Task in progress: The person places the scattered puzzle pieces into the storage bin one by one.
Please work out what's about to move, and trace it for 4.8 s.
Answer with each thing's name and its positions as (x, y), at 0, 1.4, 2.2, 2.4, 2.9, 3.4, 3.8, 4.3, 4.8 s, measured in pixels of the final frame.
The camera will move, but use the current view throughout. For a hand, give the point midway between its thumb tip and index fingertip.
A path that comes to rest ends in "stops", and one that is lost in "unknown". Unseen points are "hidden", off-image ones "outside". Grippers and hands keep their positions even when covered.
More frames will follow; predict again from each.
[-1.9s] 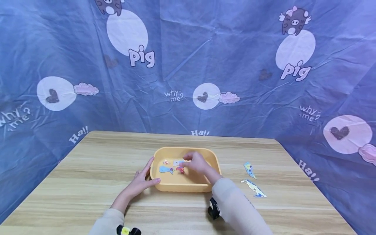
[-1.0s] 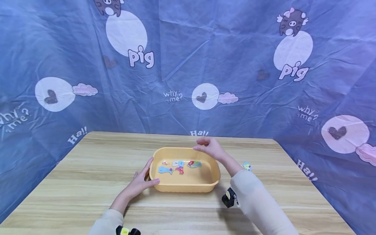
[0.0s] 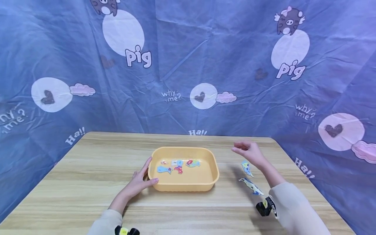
light blue puzzle piece: (247, 168) (247, 169) (246, 166) (246, 166) (245, 165) (244, 163) (240, 159) (236, 153) (229, 148)
right hand: (237, 148) (255, 165) (251, 172) (251, 171) (251, 171) (249, 169) (246, 163) (240, 157) (234, 151)

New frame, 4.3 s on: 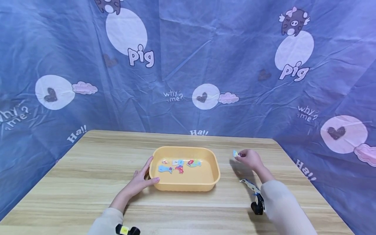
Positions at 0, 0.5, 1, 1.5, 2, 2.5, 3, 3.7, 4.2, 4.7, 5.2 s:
light blue puzzle piece: (237, 154) (231, 148) (221, 145) (211, 145) (202, 149) (196, 152) (193, 158) (190, 164) (189, 167) stops
right hand: (242, 158) (236, 152) (225, 148) (215, 146) (206, 151) (201, 154) (197, 160) (194, 167) (193, 169) stops

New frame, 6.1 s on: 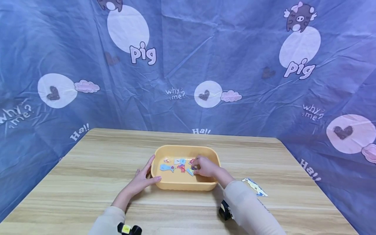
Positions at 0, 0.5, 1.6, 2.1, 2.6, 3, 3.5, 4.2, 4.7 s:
right hand: (196, 173) (195, 169) (218, 151) (236, 156) (249, 169) (256, 181) (259, 190) stops

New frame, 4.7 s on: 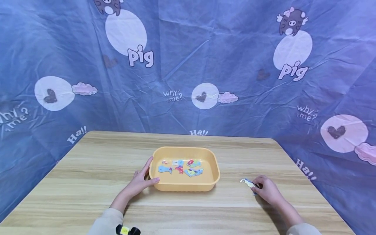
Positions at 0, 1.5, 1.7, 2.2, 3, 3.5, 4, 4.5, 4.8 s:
long white and blue puzzle piece: (250, 185) (241, 170) (238, 164) (227, 153) (207, 147) (196, 150) (185, 154) (176, 160) (172, 162)
right hand: (257, 190) (248, 174) (245, 168) (233, 156) (213, 150) (201, 153) (190, 157) (180, 162) (176, 165)

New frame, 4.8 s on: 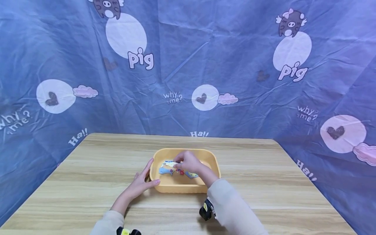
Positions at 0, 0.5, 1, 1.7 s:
long white and blue puzzle piece: (172, 164) (168, 170) (167, 174) (166, 177)
right hand: (176, 167) (171, 173) (171, 177) (170, 181)

